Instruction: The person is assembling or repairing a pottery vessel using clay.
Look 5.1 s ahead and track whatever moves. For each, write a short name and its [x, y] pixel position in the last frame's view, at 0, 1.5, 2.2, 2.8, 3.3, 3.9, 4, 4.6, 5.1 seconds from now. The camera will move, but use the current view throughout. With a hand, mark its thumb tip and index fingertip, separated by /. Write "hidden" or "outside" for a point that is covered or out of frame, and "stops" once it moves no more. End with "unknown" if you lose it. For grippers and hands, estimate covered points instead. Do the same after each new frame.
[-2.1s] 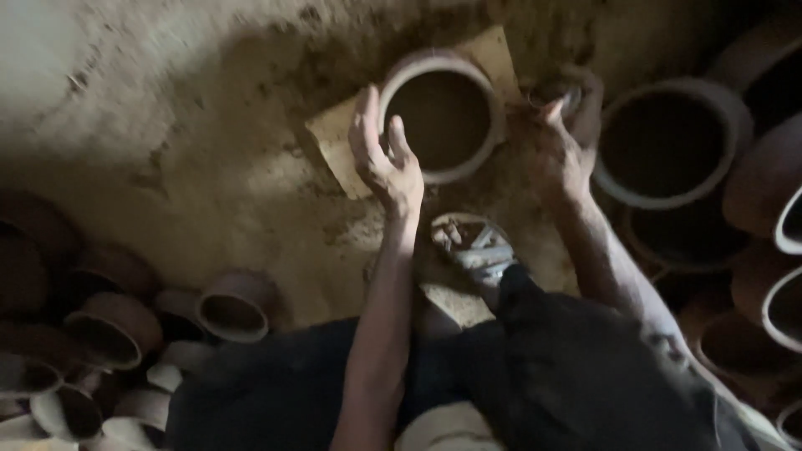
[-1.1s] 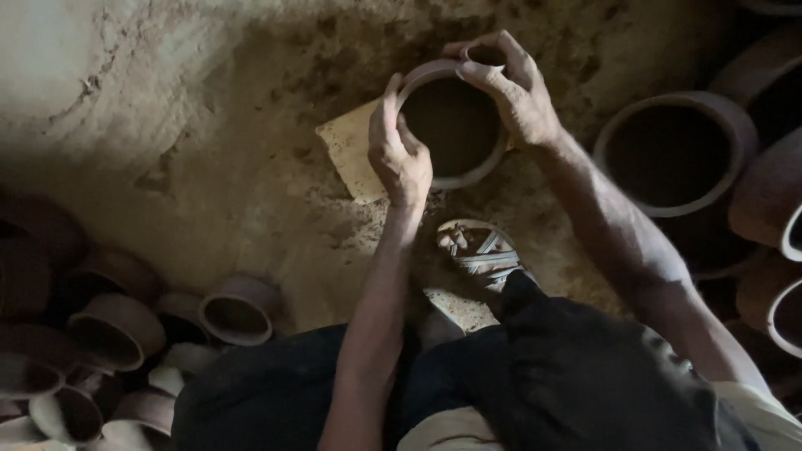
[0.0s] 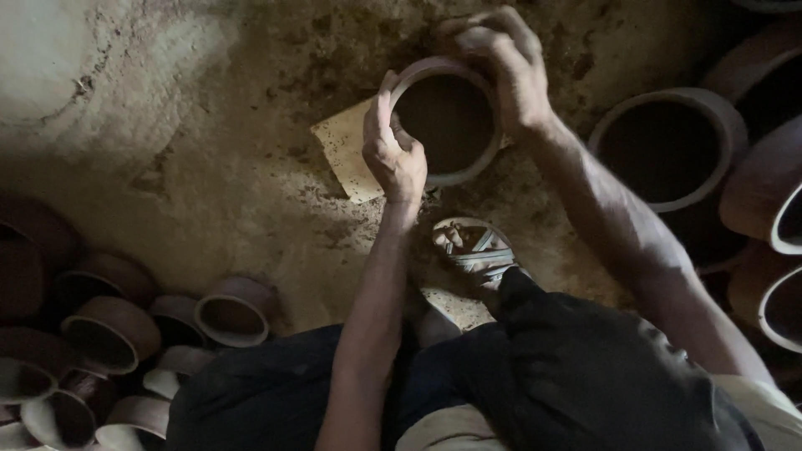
reddish clay pot: [442, 120] [448, 122] [453, 127] [442, 119] [447, 125] [424, 141] [421, 192] [415, 442] [310, 429]
metal ring scraper: [474, 38] [546, 82] [532, 123] [542, 125] [529, 162] hidden hidden hidden outside
left hand: [397, 111]/[389, 81] [397, 114]/[386, 82] [425, 95]/[422, 70] [390, 128]/[368, 110] [409, 114]/[398, 91] [439, 185]/[435, 177] [425, 207]/[426, 187] outside outside/[278, 401]
right hand: [466, 67]/[459, 41] [535, 86]/[558, 54] [489, 167]/[519, 98] [503, 143]/[538, 86] [494, 186]/[522, 136] [639, 242]/[626, 216] [667, 248]/[650, 225] [525, 376]/[431, 320] outside

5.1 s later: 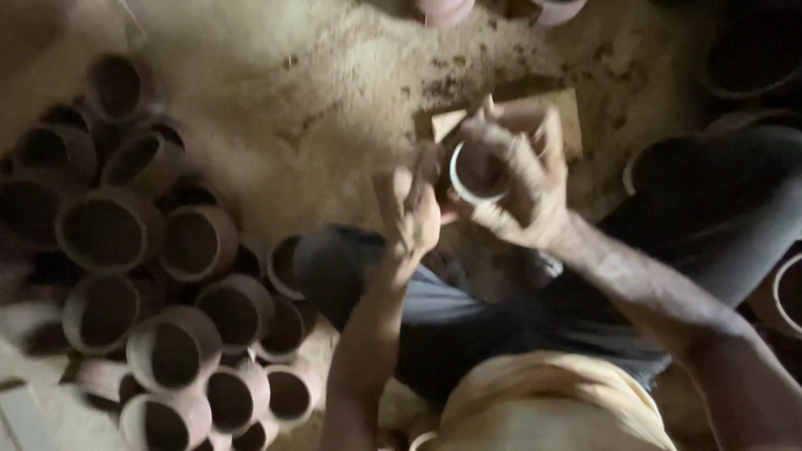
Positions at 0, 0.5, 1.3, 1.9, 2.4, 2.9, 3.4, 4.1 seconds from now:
reddish clay pot: [470, 160] [485, 168] [507, 165] [519, 176] [527, 171] [512, 182] [515, 158] [486, 167]
metal ring scraper: [480, 172] [495, 176] [536, 219] [532, 198] [553, 228] [538, 209] [628, 196] [525, 143]
left hand: [430, 153]/[436, 163] [456, 152]/[469, 164] [464, 151]/[471, 166] [489, 151]/[496, 163] [479, 142]/[487, 172] [470, 140]/[494, 161] [432, 135]/[469, 131] [454, 156]/[470, 132]
right hand: [459, 199]/[489, 116] [460, 201]/[497, 135] [507, 237]/[534, 181] [510, 231]/[541, 159] [517, 231]/[559, 189] [494, 219]/[542, 172] [579, 216]/[606, 173] [502, 178]/[523, 117]

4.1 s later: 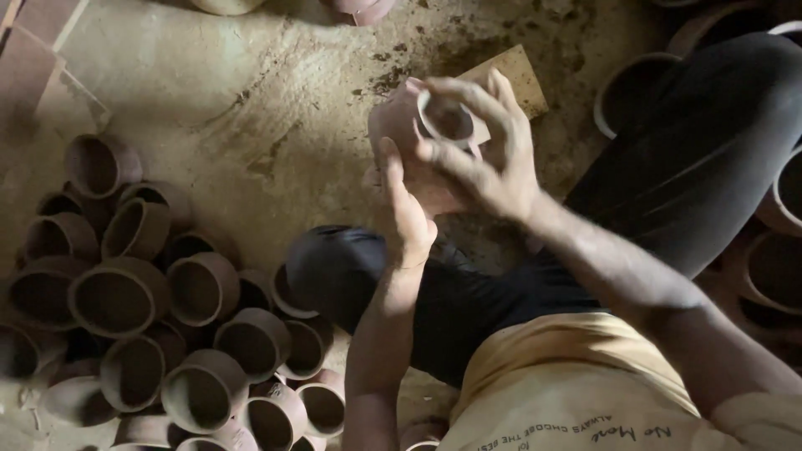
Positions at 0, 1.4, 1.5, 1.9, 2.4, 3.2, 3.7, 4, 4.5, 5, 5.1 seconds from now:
reddish clay pot: [424, 148] [421, 127] [419, 135] [430, 136] [429, 142] [437, 155] [432, 159] [436, 155] [448, 142] [433, 141] [429, 142]
metal ring scraper: [446, 115] [451, 157] [480, 214] [465, 154] [485, 219] [465, 183] [479, 228] [472, 225] [491, 76] [464, 121] [468, 132]
left hand: [382, 146]/[402, 116] [378, 149]/[413, 126] [376, 151]/[406, 129] [402, 152]/[422, 176] [403, 148]/[434, 165] [397, 136]/[421, 124] [370, 132]/[400, 115] [374, 130]/[399, 118] [469, 174]/[478, 184] [417, 151]/[447, 136] [418, 155]/[441, 145]
right hand: [431, 157]/[439, 90] [428, 195]/[465, 120] [445, 224]/[475, 156] [445, 185]/[471, 109] [463, 226]/[482, 174] [454, 208]/[468, 148] [467, 229]/[470, 200] [460, 235]/[459, 192] [510, 86]/[492, 73] [438, 152]/[454, 87] [443, 162]/[459, 100]

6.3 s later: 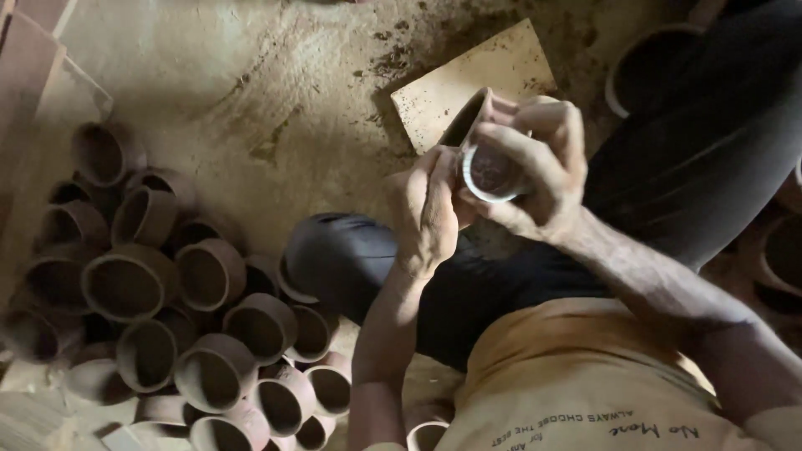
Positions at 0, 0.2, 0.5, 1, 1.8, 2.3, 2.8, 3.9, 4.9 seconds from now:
reddish clay pot: [482, 144] [481, 152] [481, 153] [483, 152] [487, 167] [493, 169] [486, 174] [502, 150] [452, 129]
metal ring scraper: [494, 172] [488, 173] [491, 174] [499, 176] [537, 190] [536, 196] [533, 201] [546, 62] [492, 150]
left hand: [444, 164]/[457, 161] [466, 175]/[461, 150] [452, 160]/[470, 163] [455, 156]/[471, 165] [449, 157]/[461, 172] [440, 158]/[463, 176] [442, 169]/[445, 164] [464, 169]/[471, 190] [437, 164]/[448, 183]
right hand: [470, 201]/[499, 120] [455, 198]/[478, 129] [458, 207]/[480, 133] [464, 208]/[481, 138] [506, 218]/[511, 160] [514, 224]/[523, 166] [510, 225]/[522, 167] [581, 66]/[553, 60] [484, 176]/[518, 92]

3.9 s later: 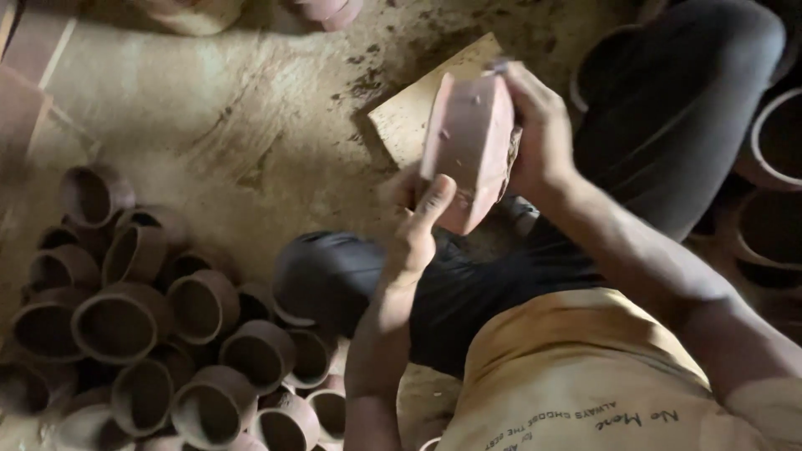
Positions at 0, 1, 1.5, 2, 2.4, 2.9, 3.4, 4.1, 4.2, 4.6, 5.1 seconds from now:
reddish clay pot: [467, 150] [422, 137] [416, 137] [426, 138] [436, 145] [434, 149] [441, 151] [445, 165] [464, 165] [472, 166] [463, 167]
metal ring scraper: [499, 66] [455, 150] [472, 155] [462, 139] [481, 188] [461, 177] [456, 173] [527, 178] [545, 114] [513, 78] [469, 175]
left hand: [431, 170]/[442, 190] [410, 171]/[425, 189] [427, 173]/[435, 188] [429, 175]/[442, 202] [417, 167]/[429, 165] [416, 157]/[453, 172] [408, 152]/[446, 172] [404, 159]/[437, 176] [435, 177]/[445, 208] [423, 159]/[438, 175] [425, 162]/[438, 188]
right hand: [530, 66]/[506, 64] [452, 176]/[472, 94] [442, 194]/[455, 117] [455, 189]/[465, 101] [465, 223]/[471, 150] [444, 223]/[441, 150] [464, 211]/[454, 142] [506, 230]/[482, 167] [525, 175]/[508, 124] [531, 96]/[496, 82] [436, 196]/[457, 134]

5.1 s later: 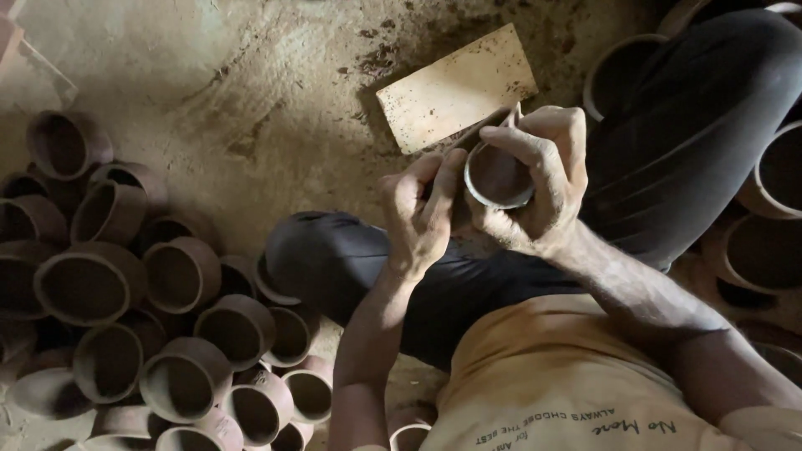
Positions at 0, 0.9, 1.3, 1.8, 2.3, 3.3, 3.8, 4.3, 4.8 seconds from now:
reddish clay pot: [489, 165] [485, 153] [488, 161] [483, 164] [478, 165] [522, 169] [467, 149] [453, 144] [444, 133]
metal ring scraper: [500, 175] [565, 248] [533, 232] [507, 200] [505, 196] [524, 66] [518, 97] [515, 94] [501, 198]
left hand: [451, 156]/[458, 184] [436, 145]/[444, 163] [431, 149]/[441, 172] [422, 142]/[443, 176] [416, 140]/[446, 166] [472, 194]/[466, 216] [429, 156]/[457, 171] [397, 163]/[438, 160] [413, 165]/[399, 134]
right hand: [460, 193]/[493, 131] [521, 242]/[540, 189] [488, 242]/[514, 171] [462, 215]/[506, 157] [462, 230]/[500, 156] [560, 64]/[523, 57] [486, 139]/[508, 75] [472, 198]/[516, 77] [456, 244]/[489, 171]

